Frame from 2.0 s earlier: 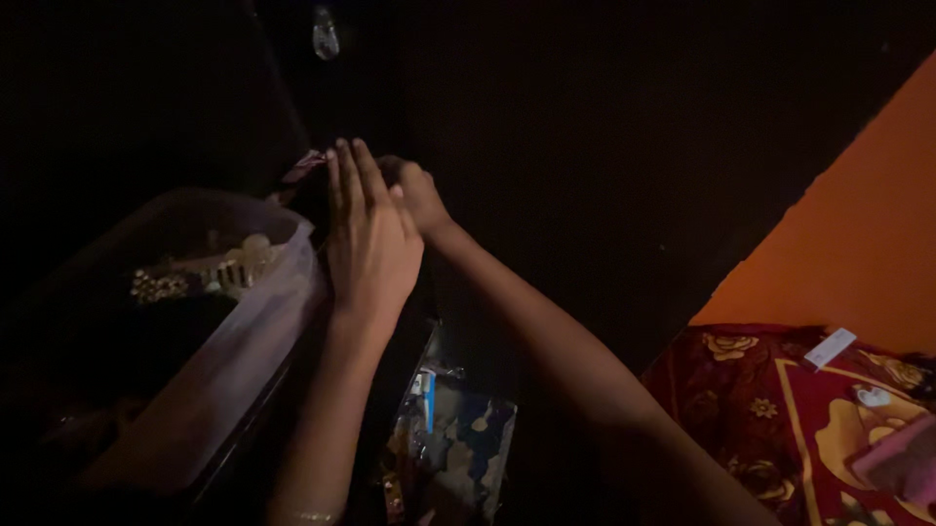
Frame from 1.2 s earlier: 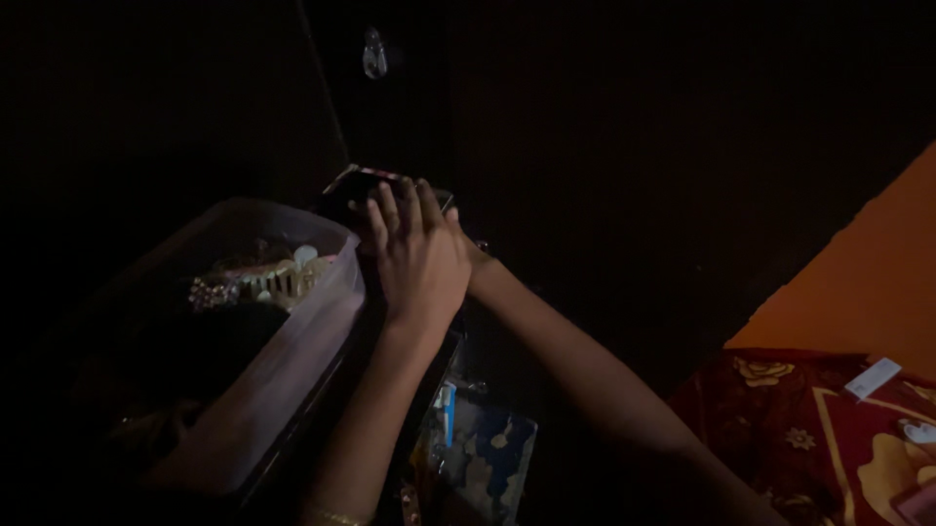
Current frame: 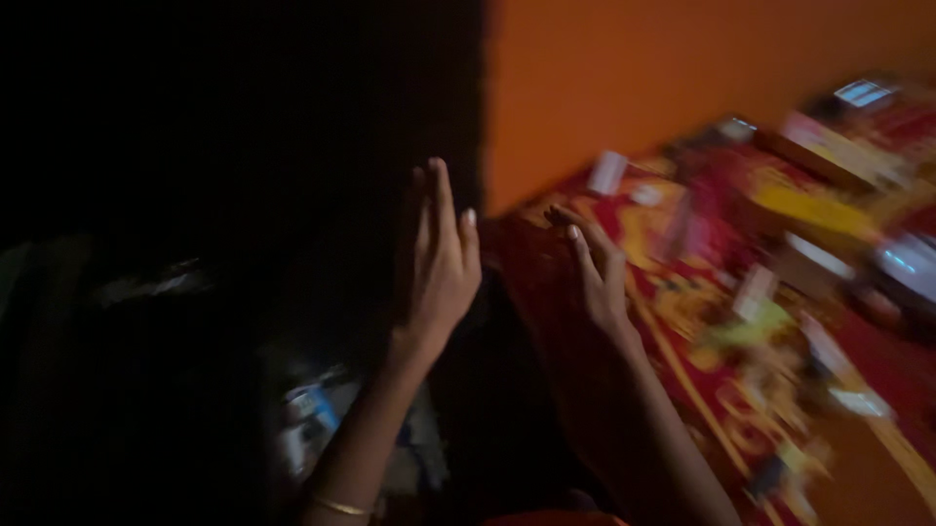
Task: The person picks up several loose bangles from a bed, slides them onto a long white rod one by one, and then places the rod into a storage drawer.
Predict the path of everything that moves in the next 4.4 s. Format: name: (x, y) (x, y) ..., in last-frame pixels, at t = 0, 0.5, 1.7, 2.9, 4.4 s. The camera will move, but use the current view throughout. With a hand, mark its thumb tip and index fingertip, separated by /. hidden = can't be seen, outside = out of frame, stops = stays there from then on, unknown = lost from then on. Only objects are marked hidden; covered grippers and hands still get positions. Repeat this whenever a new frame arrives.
left hand: (472, 212)/(437, 162) (855, 441)/(870, 382) outside unknown
right hand: (573, 226)/(556, 207) outside outside unknown

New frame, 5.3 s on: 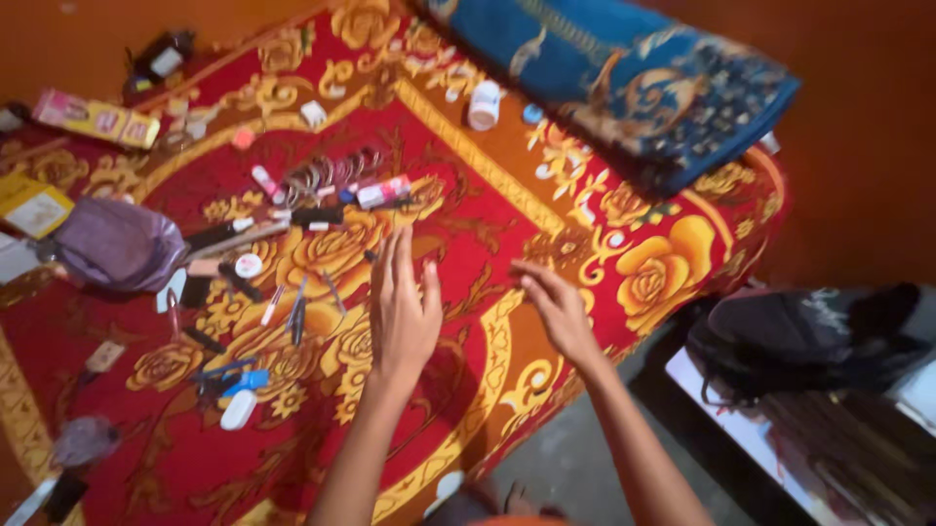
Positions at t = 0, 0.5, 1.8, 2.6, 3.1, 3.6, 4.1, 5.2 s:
long white rod: (241, 238) (241, 238) (241, 238) (241, 238) (241, 238) (241, 238) (241, 238) (239, 295)
bunch of red and gold bangles: (344, 168) (344, 168) (344, 168) (336, 214) (368, 264) (379, 286) (367, 304) (367, 304)
small pink and white carton: (383, 191) (383, 191) (383, 191) (383, 234) (409, 276) (431, 298) hidden (451, 308)
left hand: (429, 272)/(402, 231) (380, 255)/(352, 229) (295, 217)/(272, 217) (375, 239)/(360, 242) (412, 283)/(385, 279) (403, 309)/(383, 303) (347, 304)/(319, 295) (291, 340)/(277, 335)
right hand: (526, 279)/(514, 263) (469, 246)/(460, 237) (381, 189)/(381, 188) (368, 248)/(350, 267) (409, 297)/(397, 304) (413, 321)/(411, 324) (417, 298)/(422, 293) (299, 303)/(295, 297)

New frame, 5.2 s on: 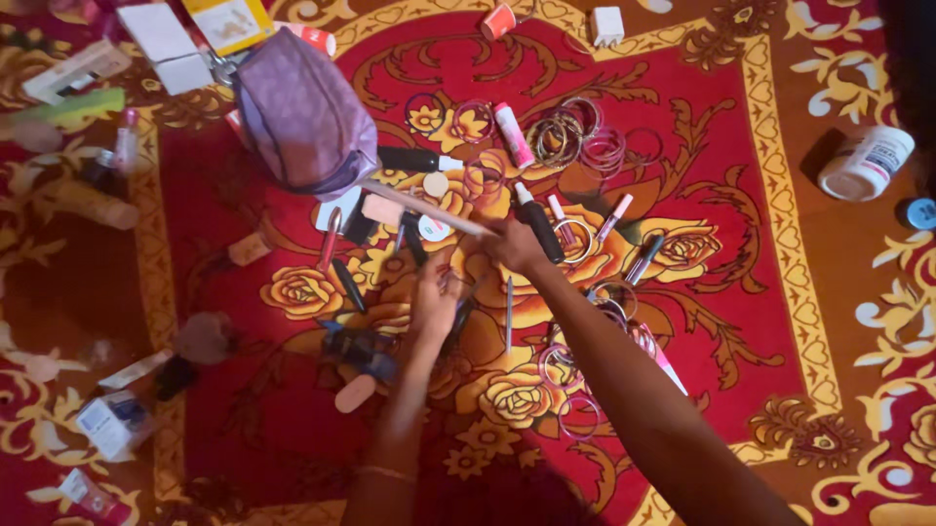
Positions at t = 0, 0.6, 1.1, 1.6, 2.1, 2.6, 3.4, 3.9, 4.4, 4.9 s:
long white rod: (431, 212) (458, 303) (494, 319) (484, 330) (545, 341) (573, 444) (706, 515) (647, 482) (583, 372) (521, 296)
bunch of red and gold bangles: (585, 358) (585, 358) (585, 358) (583, 360) (616, 384) outside outside outside (596, 467) (513, 342)
left hand: (455, 271)/(441, 253) (464, 316)/(470, 304) (493, 335)/(496, 323) (480, 345)/(486, 337) (506, 384)/(507, 359) (557, 461)/(565, 425) outside/(625, 474) (507, 415)/(517, 403) (463, 369)/(469, 373) (402, 324)/(411, 329)
right hand: (484, 239)/(480, 224) (530, 402)/(521, 385) (567, 355)/(583, 323) (551, 353)/(581, 336) (616, 349)/(614, 350) (675, 417)/(664, 401) (738, 480)/(705, 466) (739, 468)/(710, 465) (687, 410)/(655, 388) (583, 362)/(588, 328)

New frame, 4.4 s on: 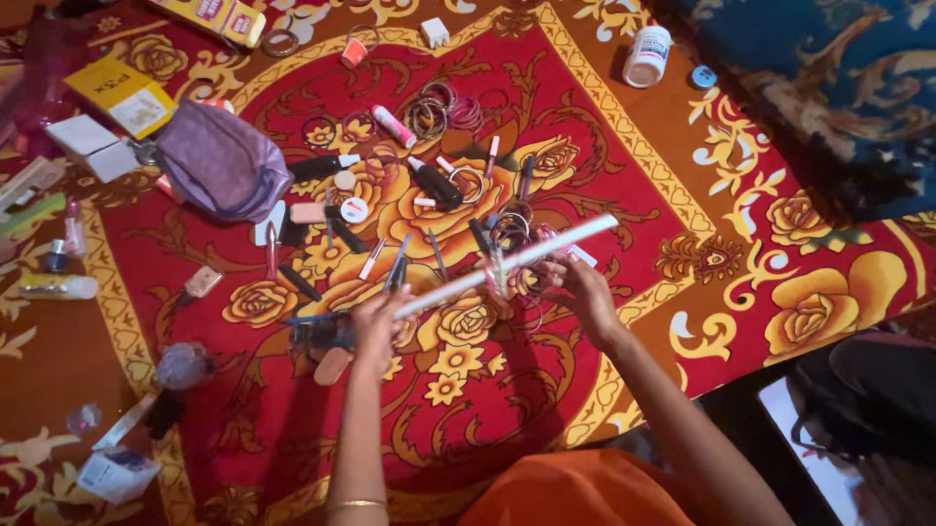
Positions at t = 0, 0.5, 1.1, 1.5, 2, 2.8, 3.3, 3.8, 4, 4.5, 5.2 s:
long white rod: (500, 267) (442, 237) (447, 243) (459, 257) (459, 280) (466, 261) (479, 260) (483, 259) (482, 258) (483, 250) (452, 273)
bunch of red and gold bangles: (496, 272) (429, 241) (441, 245) (459, 259) (470, 277) (467, 263) (476, 260) (484, 261) (482, 258) (488, 251) (472, 269)
few thin pink bangles: hidden hidden hidden hidden hidden (531, 320) (523, 322) (513, 337) (518, 344) (638, 199) (581, 222)
left hand: (407, 291)/(415, 298) (352, 280)/(362, 286) (359, 281)/(368, 289) (366, 285)/(372, 291) (379, 296)/(385, 304) (374, 293)/(377, 298) (384, 290)/(390, 300) (383, 290)/(388, 300) (380, 289)/(384, 299) (375, 278)/(381, 291) (360, 285)/(367, 296)
right hand: (573, 258)/(552, 258) (509, 280)/(504, 252) (513, 287)/(508, 271) (547, 259)/(551, 253) (566, 237)/(563, 239) (534, 315)/(523, 291) (533, 320)/(544, 314) (522, 346)/(509, 329) (528, 362)/(536, 352) (636, 206)/(634, 204) (559, 246)/(549, 248)

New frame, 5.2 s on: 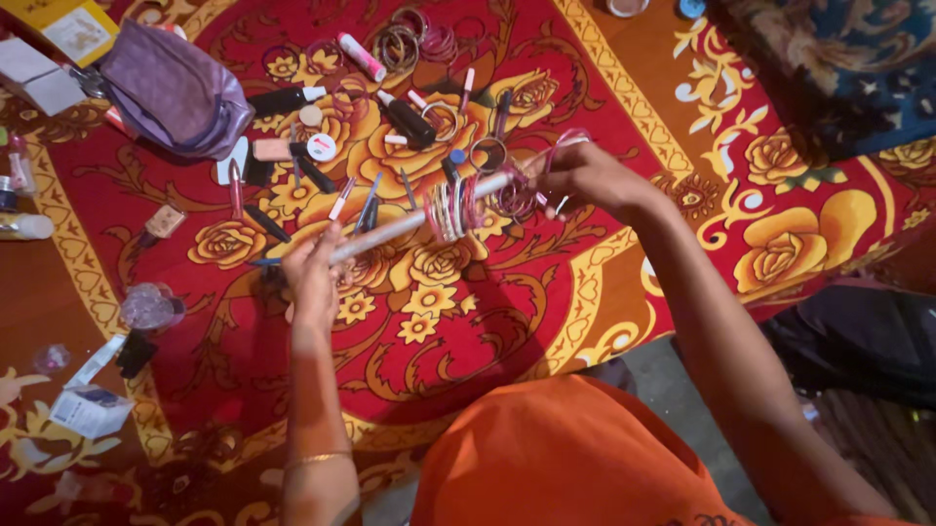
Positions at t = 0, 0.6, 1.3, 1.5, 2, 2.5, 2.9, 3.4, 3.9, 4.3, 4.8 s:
long white rod: (431, 213) (428, 226) (479, 160) (508, 181) (470, 187) (464, 202) (462, 207) (467, 215) (464, 214) (458, 224) (457, 221)
bunch of red and gold bangles: (452, 209) (438, 220) (448, 185) (459, 210) (418, 220) (414, 219) (411, 225) (418, 231) (420, 233) (412, 243) (408, 240)
few thin pink bangles: (563, 153) (536, 196) hidden hidden hidden hidden hidden hidden hidden hidden hidden
bunch of maroon and gold bangles: (515, 196) (515, 196) (515, 196) (515, 196) (515, 196) (515, 196) (511, 206) (516, 220) (501, 172) (497, 226) (561, 189)
left hand: (334, 225)/(343, 238) (332, 239)/(336, 249) (343, 205)/(350, 217) (368, 203)/(374, 214) (310, 224)/(330, 243) (319, 231)/(336, 248) (313, 234)/(332, 250) (318, 240)/(340, 257) (322, 239)/(338, 257) (315, 251)/(335, 266) (311, 245)/(331, 262)
right hand: (540, 179)/(530, 182) (557, 181)/(541, 196) (615, 105)/(623, 114) (595, 129)/(578, 140) (572, 160)/(534, 171) (504, 269)/(489, 227) (515, 246)/(520, 220) (514, 262)/(516, 260) (502, 206)/(503, 207) (510, 262)/(505, 260) (570, 209)/(561, 213)

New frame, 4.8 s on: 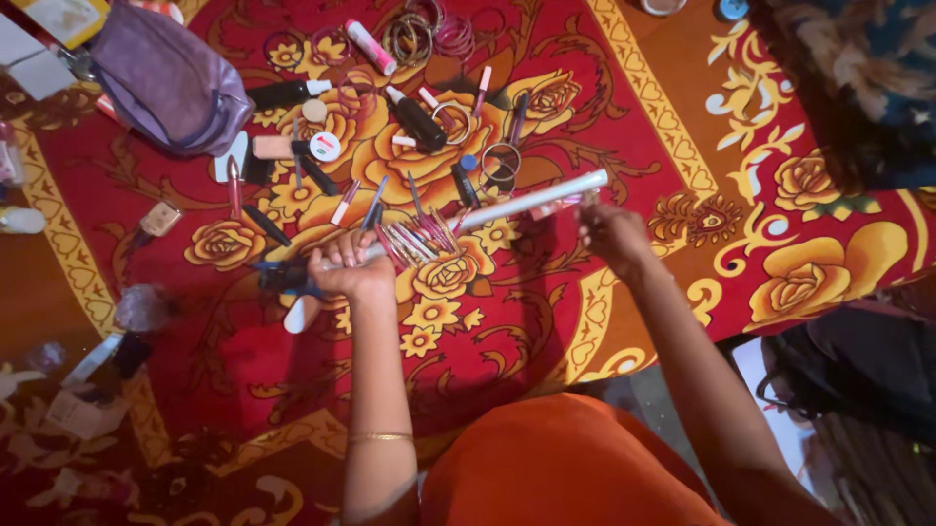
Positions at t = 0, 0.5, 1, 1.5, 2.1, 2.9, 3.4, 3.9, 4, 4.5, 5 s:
long white rod: (468, 221) (465, 218) (484, 212) (509, 217) (443, 196) (434, 209) (445, 205) (447, 210) (446, 206) (405, 236) (387, 244)
bunch of red and gold bangles: (415, 240) (405, 244) (430, 239) (442, 246) (389, 225) (392, 228) (403, 226) (398, 233) (400, 231) (392, 244) (379, 244)
bunch of maroon and gold bangles: (588, 209) (638, 189) (481, 277) hidden hidden hidden hidden hidden hidden hidden hidden
dark gold bangle: (500, 162) (500, 162) (500, 162) (500, 162) (500, 162) (488, 170) (495, 229) (600, 146) (582, 157) (498, 194) (409, 207)
left hand: (312, 245)/(333, 263) (297, 255)/(320, 274) (311, 254)/(334, 273) (332, 237)/(348, 261) (281, 247)/(303, 264) (291, 250)/(311, 261) (293, 241)/(314, 255) (279, 248)/(300, 263) (279, 248)/(300, 266) (281, 267)/(303, 283) (276, 270)/(297, 283)
right hand: (590, 212)/(580, 216) (629, 159)/(622, 172) (519, 234)/(509, 233) (466, 222)/(458, 194) (485, 269)/(486, 237) (499, 218)/(495, 186) (500, 243)/(507, 250) (612, 146)/(594, 151) (608, 148)/(591, 151) (516, 183)/(516, 169) (475, 164)/(473, 140)

